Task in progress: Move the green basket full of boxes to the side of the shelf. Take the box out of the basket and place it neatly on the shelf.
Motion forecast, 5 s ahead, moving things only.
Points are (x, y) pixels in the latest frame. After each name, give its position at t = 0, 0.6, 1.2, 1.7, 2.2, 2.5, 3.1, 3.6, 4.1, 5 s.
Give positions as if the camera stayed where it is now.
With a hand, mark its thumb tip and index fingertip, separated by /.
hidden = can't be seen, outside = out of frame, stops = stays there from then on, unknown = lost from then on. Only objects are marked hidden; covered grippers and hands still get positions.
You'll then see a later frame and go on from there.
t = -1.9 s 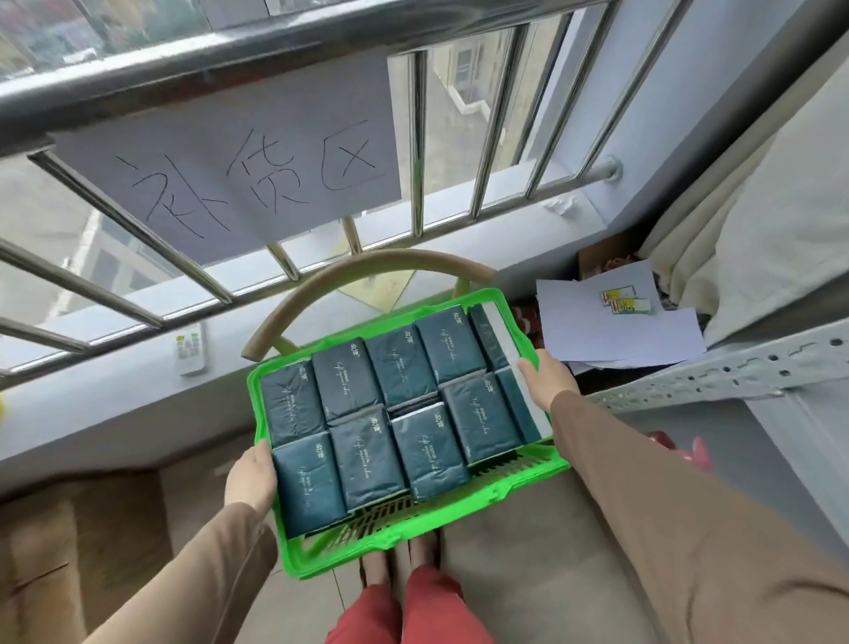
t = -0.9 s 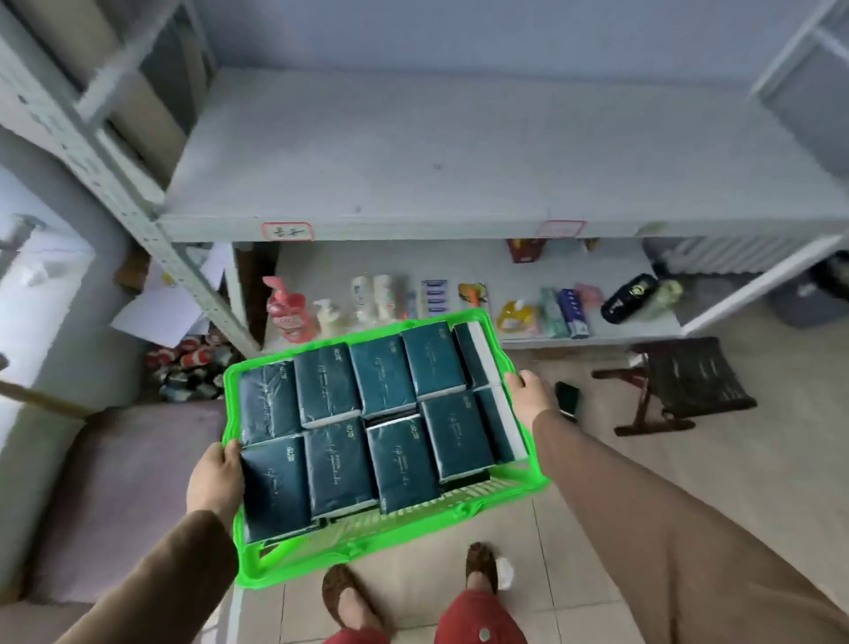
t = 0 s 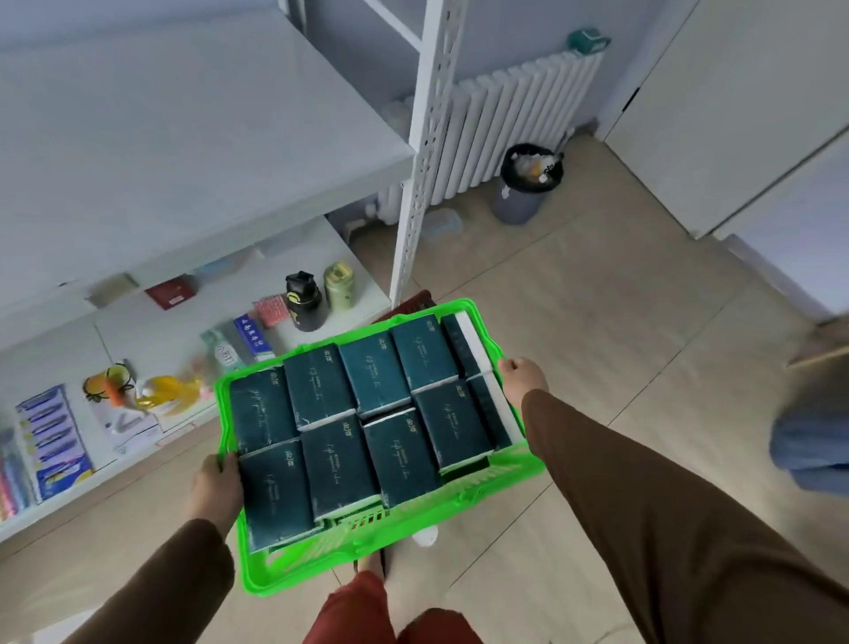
green plastic basket: (375, 442) (419, 357) (424, 351) (432, 344) stops
dark green tissue pack: (263, 409) (263, 409) (263, 409) (372, 320) (370, 327) (373, 322) (161, 369) outside outside outside
dark green tissue pack: (320, 385) (320, 385) (320, 385) (399, 285) (393, 292) (397, 283) (246, 271) outside outside outside
left hand: (233, 455)/(238, 473) (336, 359)/(335, 374) (357, 361)/(355, 366) (375, 332)/(359, 291) (377, 341)/(361, 302) (374, 318)/(354, 283) (145, 391)/(104, 359) outside outside outside
right hand: (504, 362)/(504, 378) (514, 266)/(513, 281) (502, 268)/(500, 268) (406, 307)/(423, 298) (389, 325)/(416, 303) (399, 307)/(419, 294) (276, 301)/(290, 271) outside outside outside

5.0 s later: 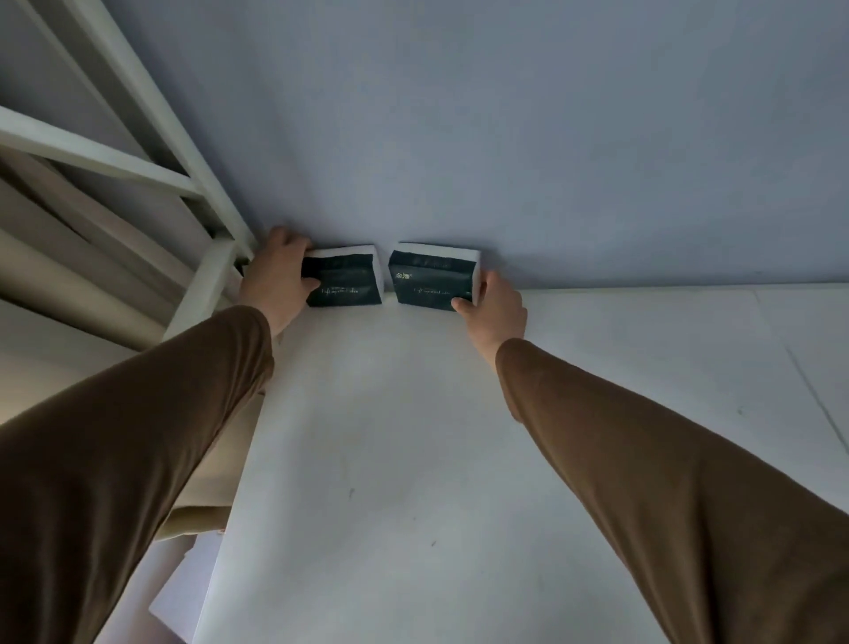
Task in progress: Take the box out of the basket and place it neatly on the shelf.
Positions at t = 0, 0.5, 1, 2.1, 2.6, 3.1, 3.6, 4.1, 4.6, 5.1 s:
dark green tissue pack: outside outside outside outside outside outside outside outside (436, 452) (329, 325)
dark green tissue pack: outside outside outside outside outside outside outside outside (587, 416) (438, 320)
left hand: (316, 280)/(311, 253) (343, 331)/(327, 298) outside/(843, 590) outside outside outside outside outside (403, 490)/(383, 441) (318, 348)/(293, 318)
right hand: (455, 296)/(476, 287) (543, 344)/(548, 319) outside outside outside outside outside outside (606, 453)/(635, 406) (459, 339)/(462, 297)

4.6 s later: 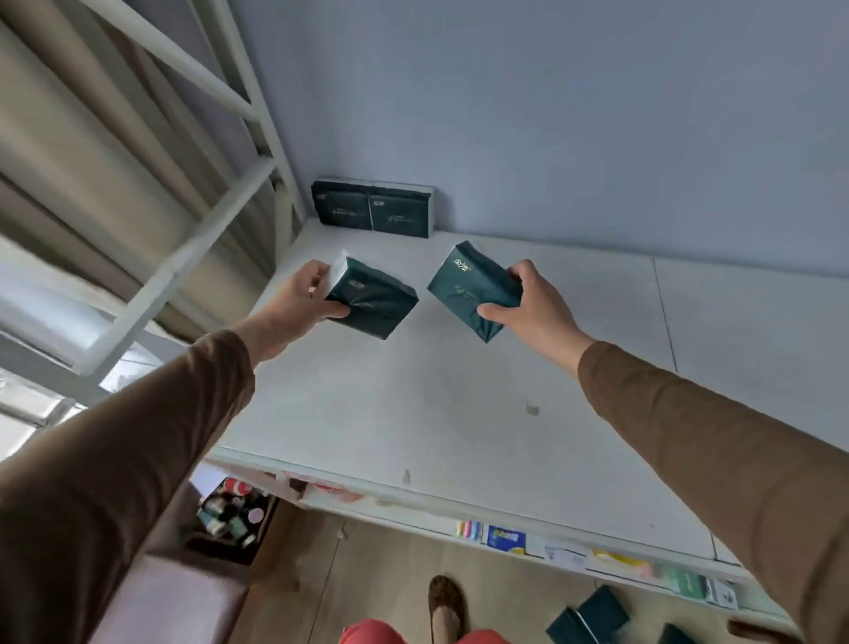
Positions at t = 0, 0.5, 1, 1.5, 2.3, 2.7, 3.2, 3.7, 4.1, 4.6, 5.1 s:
dark green tissue pack: (371, 295) (329, 233) (334, 224) (337, 223) hidden hidden hidden hidden hidden (334, 215) (334, 215)
dark green tissue pack: (474, 289) (402, 237) (397, 227) (396, 227) hidden hidden hidden hidden hidden (393, 221) (393, 221)
dark green tissue pack: outside outside outside outside outside outside outside outside outside outside (414, 464)
dark green tissue pack: outside outside outside outside outside outside outside outside outside outside (585, 487)
left hand: (346, 314)/(339, 283) (317, 247)/(304, 221) (328, 234)/(304, 209) (316, 230)/(308, 199) (793, 616)/(821, 577) outside outside outside outside outside (383, 461)/(384, 419)
right hand: (477, 308)/(504, 285) (415, 251)/(423, 224) (406, 248)/(430, 236) (408, 243)/(429, 236) outside outside outside outside outside outside (581, 491)/(605, 462)

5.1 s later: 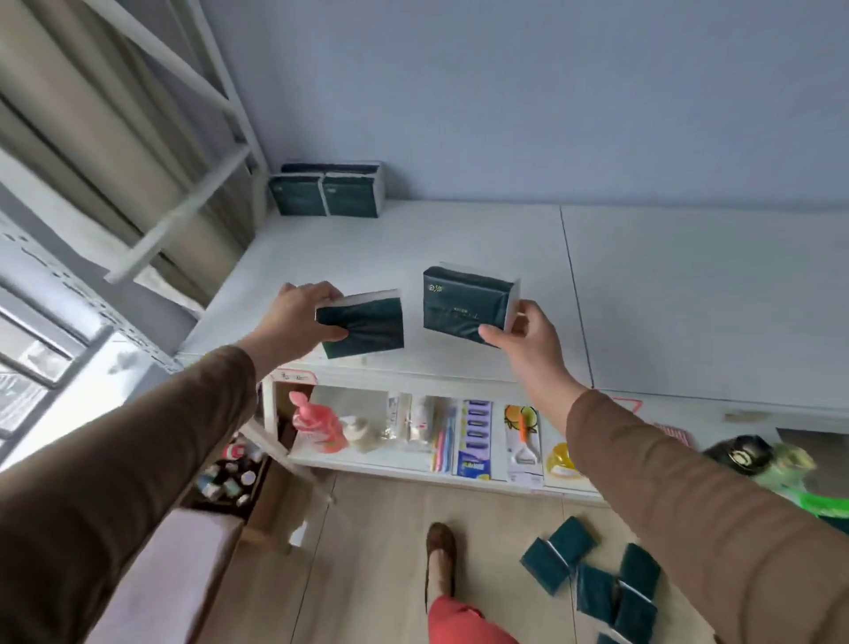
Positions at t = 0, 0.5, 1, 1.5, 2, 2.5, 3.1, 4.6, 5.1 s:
dark green tissue pack: (361, 324) (290, 221) (298, 206) (290, 203) stops
dark green tissue pack: (470, 305) (357, 221) (346, 208) stops
dark green tissue pack: outside outside outside outside outside outside outside (574, 467) (355, 312)
dark green tissue pack: outside outside outside outside outside outside outside (678, 421) (458, 304)
left hand: (341, 333)/(339, 303) (275, 226)/(274, 210) (283, 210)/(276, 186) (358, 222)/(365, 195) (668, 426)/(689, 393) outside outside (561, 490)/(544, 440) (335, 327)/(330, 295)
right hand: (480, 329)/(498, 313) (370, 236)/(386, 226) (353, 221)/(372, 214) (436, 257)/(455, 240) (761, 511)/(792, 497) outside outside (742, 491)/(777, 478) (475, 325)/(492, 307)

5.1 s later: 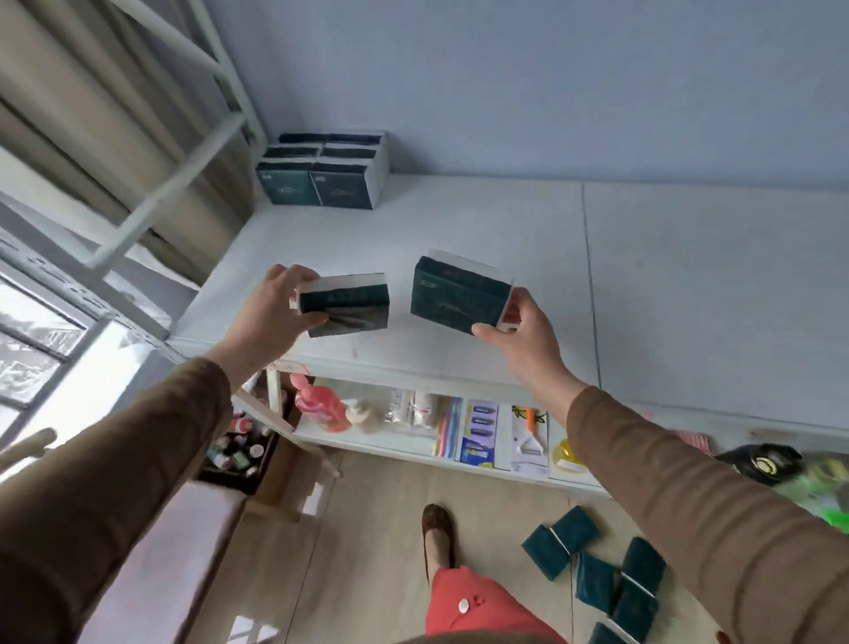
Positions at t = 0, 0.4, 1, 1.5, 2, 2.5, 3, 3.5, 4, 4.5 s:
dark green tissue pack: (344, 304) (278, 225) (280, 197) (273, 191) stops
dark green tissue pack: (460, 293) (363, 225) (341, 202) stops
dark green tissue pack: outside outside outside outside outside outside outside outside outside (566, 504)
dark green tissue pack: outside outside outside outside outside outside outside outside outside (696, 514)
left hand: (321, 319)/(316, 285) (260, 230)/(253, 205) (265, 200)/(261, 175) (297, 207)/(290, 173) (568, 427)/(589, 391) outside outside outside outside (572, 529)/(537, 487)
right hand: (472, 323)/(492, 303) (379, 245)/(395, 232) (351, 220)/(366, 208) (385, 239)/(403, 219) (628, 489)/(663, 462) outside outside outside outside (716, 554)/(746, 501)

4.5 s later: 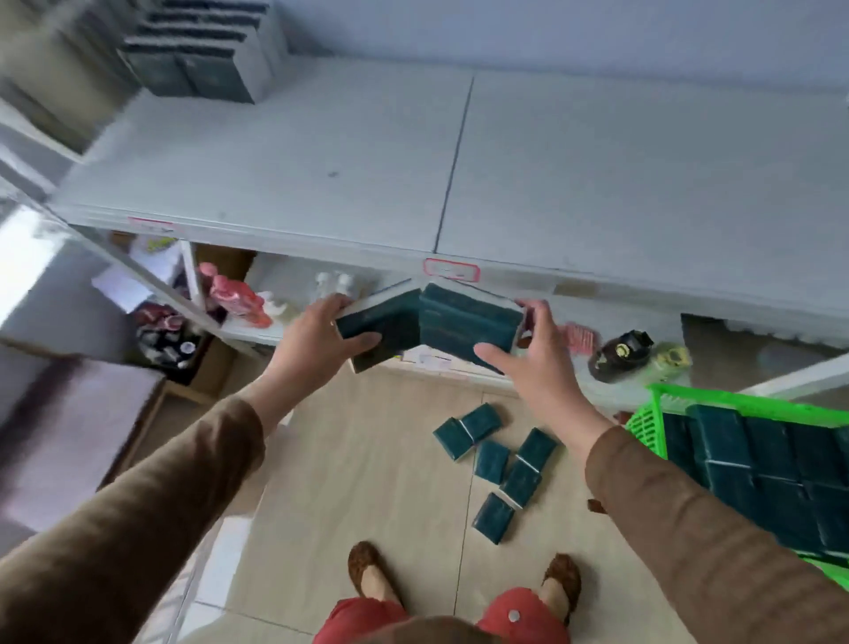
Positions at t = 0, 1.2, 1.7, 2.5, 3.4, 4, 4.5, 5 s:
dark green tissue pack: (381, 324) (163, 87) stops
dark green tissue pack: (471, 323) (216, 87) (220, 95) stops
dark green tissue pack: (720, 436) (720, 436) (720, 436) (720, 436) (720, 436) (738, 447) (713, 450) (637, 411)
dark green tissue pack: (736, 494) (736, 494) (736, 494) (736, 494) (736, 494) (739, 499) (721, 500) (741, 461)
left hand: (376, 338)/(357, 311) (142, 83)/(139, 57) (145, 95)/(127, 49) (347, 314)/(344, 282) (713, 518)/(702, 488) (730, 437)/(751, 422) (711, 431)/(715, 429) (649, 443)/(625, 417)
right hand: (475, 348)/(508, 311) (232, 110)/(242, 98) (241, 121)/(264, 100) (423, 320)/(429, 297) (772, 523)/(768, 497) (733, 523)/(760, 489) (714, 523)/(741, 510) (753, 498)/(771, 460)

